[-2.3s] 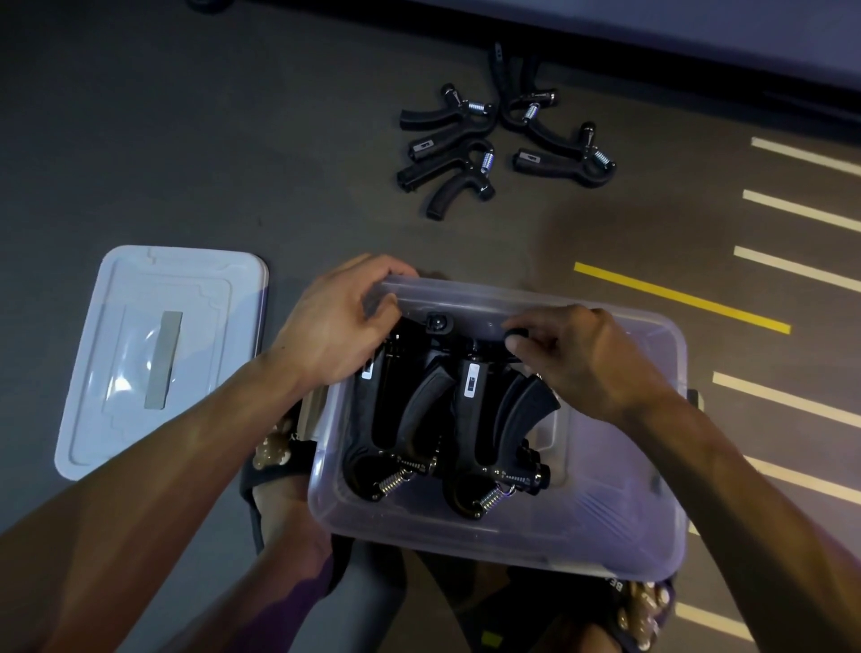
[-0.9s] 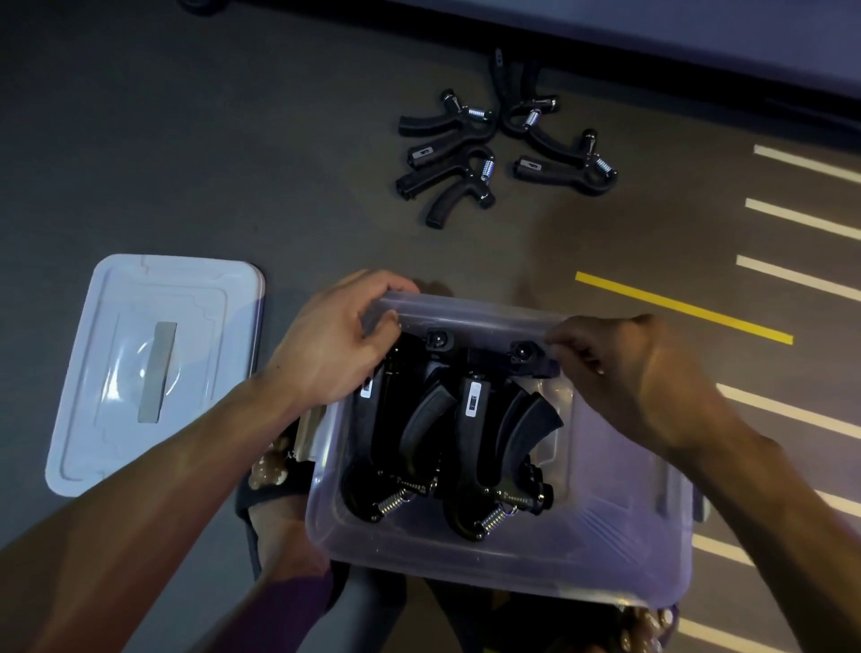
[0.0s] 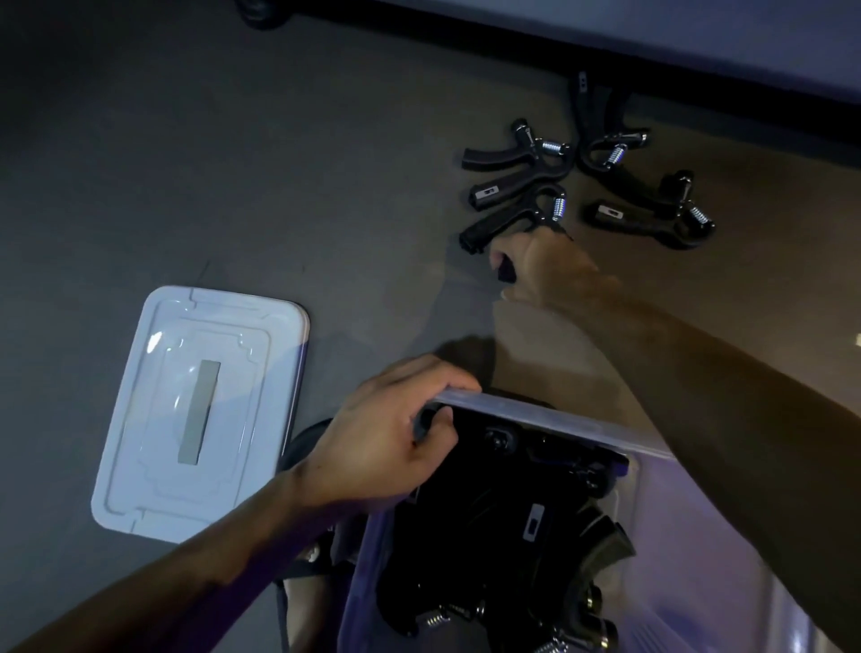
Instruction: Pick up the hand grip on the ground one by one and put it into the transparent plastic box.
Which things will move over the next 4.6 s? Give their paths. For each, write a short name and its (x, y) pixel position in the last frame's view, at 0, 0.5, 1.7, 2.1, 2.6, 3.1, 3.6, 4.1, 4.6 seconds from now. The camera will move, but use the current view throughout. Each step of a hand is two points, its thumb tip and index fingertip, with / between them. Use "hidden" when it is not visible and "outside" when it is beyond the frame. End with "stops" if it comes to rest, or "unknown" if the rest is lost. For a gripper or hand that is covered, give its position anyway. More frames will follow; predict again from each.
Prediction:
black hand grip: (518, 226) (746, 398) (612, 592) stops
black hand grip: (652, 209) (652, 209) (652, 209) (652, 209) (652, 209) (649, 230) (782, 366) (702, 601) (631, 593)
left hand: (445, 413)/(474, 391) (455, 424)/(469, 381) (469, 438)/(476, 388) (479, 427)/(478, 393) (497, 383)/(472, 406) (494, 380)/(480, 403) (489, 423)/(482, 389) (480, 447)/(477, 382) (483, 446)/(477, 382)
right hand: (506, 295)/(496, 268) (806, 441)/(822, 412) outside (730, 609)/(709, 604) (605, 256)/(610, 254) (608, 289)/(611, 248) outside outside/(717, 640) outside/(669, 648)

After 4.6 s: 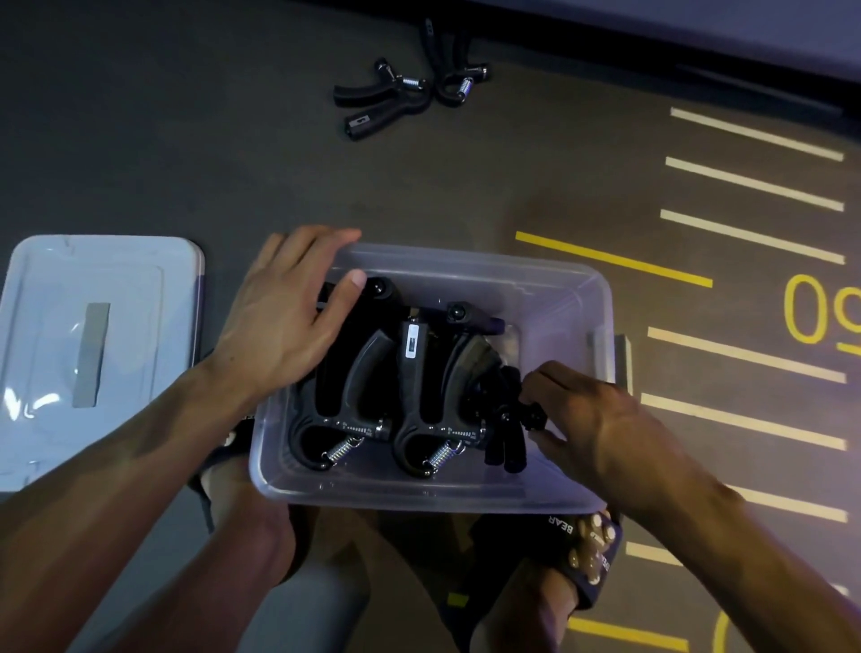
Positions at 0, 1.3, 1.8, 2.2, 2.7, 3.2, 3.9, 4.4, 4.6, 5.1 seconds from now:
black hand grip: (492, 411) (492, 411) (492, 411) (492, 411) (492, 411) (492, 411) (492, 411) (516, 366) (514, 368) (509, 374)
black hand grip: (515, 415) (526, 408) (526, 408) (526, 408) (526, 408) (526, 408) (526, 408) (529, 399) (530, 395) (533, 385)
black hand grip: (385, 98) (385, 98) (383, 92) (384, 110) (418, 133) (584, 328) (568, 348) (589, 344) (592, 341) (562, 412)
left hand: (355, 273)/(350, 234) (351, 243)/(358, 244) (354, 224)/(359, 252) (355, 228)/(363, 251) (350, 229)/(350, 259) (337, 262)/(346, 228) (343, 272)/(342, 232) (552, 447)/(573, 439) unknown
right hand: (540, 438)/(529, 413) (504, 205)/(488, 203) (363, 145)/(356, 114) (355, 153)/(366, 138) (445, 110)/(436, 99) outside (592, 369)/(584, 346) (628, 367)/(622, 328) (630, 363)/(624, 322) (578, 425)/(582, 403)

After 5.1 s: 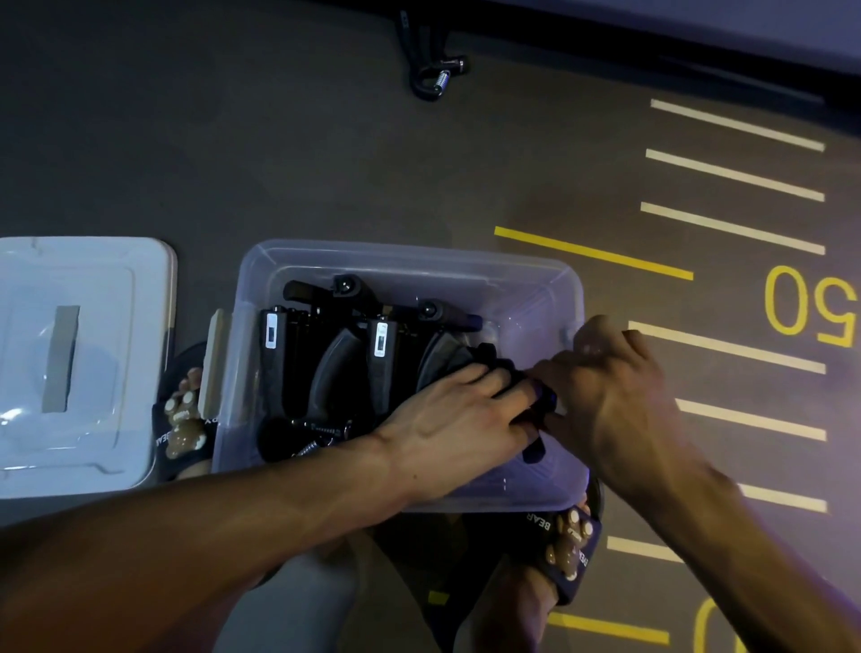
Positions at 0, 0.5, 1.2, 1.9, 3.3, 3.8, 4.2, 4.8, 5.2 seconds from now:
black hand grip: (484, 370) (487, 389) (490, 417) (488, 415) (469, 364) stops
black hand grip: (509, 381) (502, 415) (510, 410) (509, 408) (492, 364) stops
black hand grip: (535, 408) (526, 415) (527, 412) (526, 410) (515, 362) stops
black hand grip: (429, 57) (429, 57) (429, 57) (429, 57) (428, 51) (443, 161) (459, 208) (459, 196) (521, 107)
left hand: (500, 434)/(515, 432) (491, 414)/(538, 389) (478, 422)/(516, 403) (487, 418)/(534, 382) (371, 197)/(387, 191) (371, 200)/(385, 192) (372, 202)/(385, 192) (371, 223)/(385, 185) (383, 219)/(394, 188)
right hand: (548, 421)/(552, 399) (530, 430)/(540, 394) (527, 416)/(540, 398) (534, 429)/(540, 402) (413, 113)/(416, 94) (448, 140)/(428, 107) (484, 181)/(481, 157) (469, 191)/(504, 172) (542, 91)/(582, 64)

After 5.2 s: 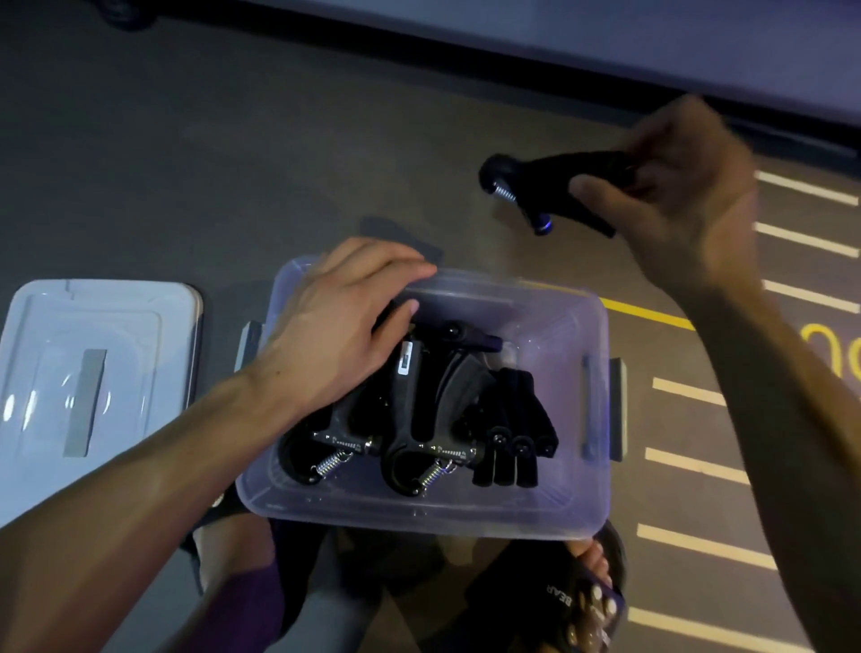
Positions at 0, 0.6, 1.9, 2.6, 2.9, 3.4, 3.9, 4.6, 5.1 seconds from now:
black hand grip: (486, 431) hidden hidden (491, 448) (493, 453) (489, 464) stops
black hand grip: (509, 429) (509, 418) (515, 445) (515, 448) (519, 452) (515, 457) stops
black hand grip: (533, 427) (532, 432) (538, 443) (542, 445) (542, 445) (538, 454) (539, 458) (539, 453) (540, 451)
black hand grip: (554, 186) (580, 366) (507, 366) (516, 375) stops
left hand: (413, 296)/(424, 263) (523, 463)/(542, 423) (515, 450)/(539, 408) (478, 451)/(525, 412) (485, 453)/(517, 423) (471, 479)/(477, 430) (489, 478)/(478, 423) (504, 464)/(498, 413) (519, 444)/(500, 416)
right hand: (580, 182)/(621, 156) (585, 374)/(584, 346) (492, 378)/(499, 349) (554, 356)/(520, 332) (541, 369)/(510, 343) (524, 476)/(522, 420) (499, 453)/(511, 417) (545, 446)/(547, 424) (532, 451)/(532, 420)

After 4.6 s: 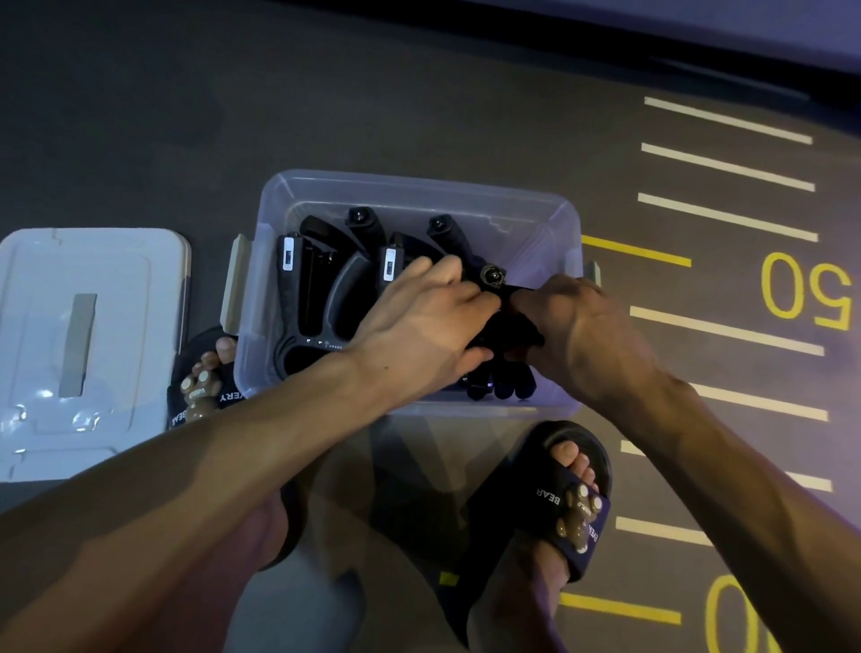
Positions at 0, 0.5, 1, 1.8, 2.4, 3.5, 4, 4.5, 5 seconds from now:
black hand grip: (478, 359) (478, 357) (508, 234) stops
black hand grip: (502, 357) (502, 355) (528, 229) stops
left hand: (489, 357)/(481, 312) (502, 336)/(484, 316) (383, 269)/(388, 238) (366, 279)/(331, 281) (373, 273)/(397, 237) (314, 341)/(279, 328) (316, 363)/(288, 321) (406, 343)/(377, 332) (399, 352)/(370, 348)
right hand: (527, 342)/(528, 320) (515, 347)/(514, 317) (506, 345)/(499, 302) (432, 347)/(447, 340) (438, 351)/(442, 326) (437, 351)/(446, 336) (433, 347)/(444, 334) (436, 359)/(451, 342) (436, 358)/(454, 343)

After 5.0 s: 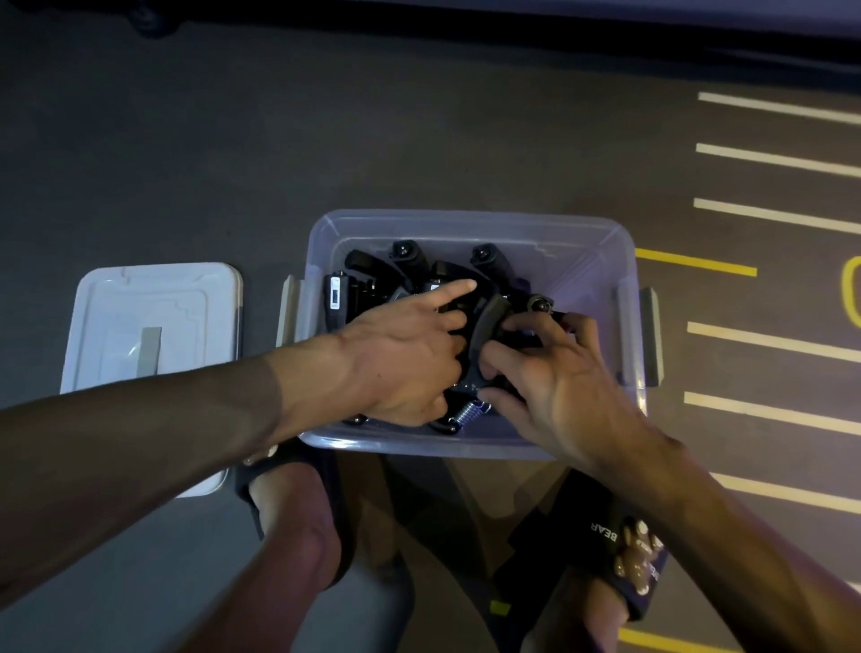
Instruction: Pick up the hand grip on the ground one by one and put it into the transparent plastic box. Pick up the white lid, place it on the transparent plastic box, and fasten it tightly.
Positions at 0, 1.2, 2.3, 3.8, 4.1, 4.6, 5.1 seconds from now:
transparent plastic box: (471, 334) (512, 206) (508, 204) (512, 232) stops
white lid with grey handle: (148, 370) (148, 370) (144, 375) (517, 185) (516, 193) stops
left hand: (448, 390)/(417, 382) (455, 297)/(451, 290) (154, 374)/(127, 370) (448, 195)/(461, 153) (379, 169)/(371, 195) (378, 172)/(366, 184) (377, 171)/(364, 187)
right hand: (485, 395)/(503, 380) (546, 320)/(552, 313) (363, 285)/(356, 276) (547, 235)/(573, 168) (624, 204)/(647, 235) (621, 205)/(659, 244) (653, 201)/(674, 190)

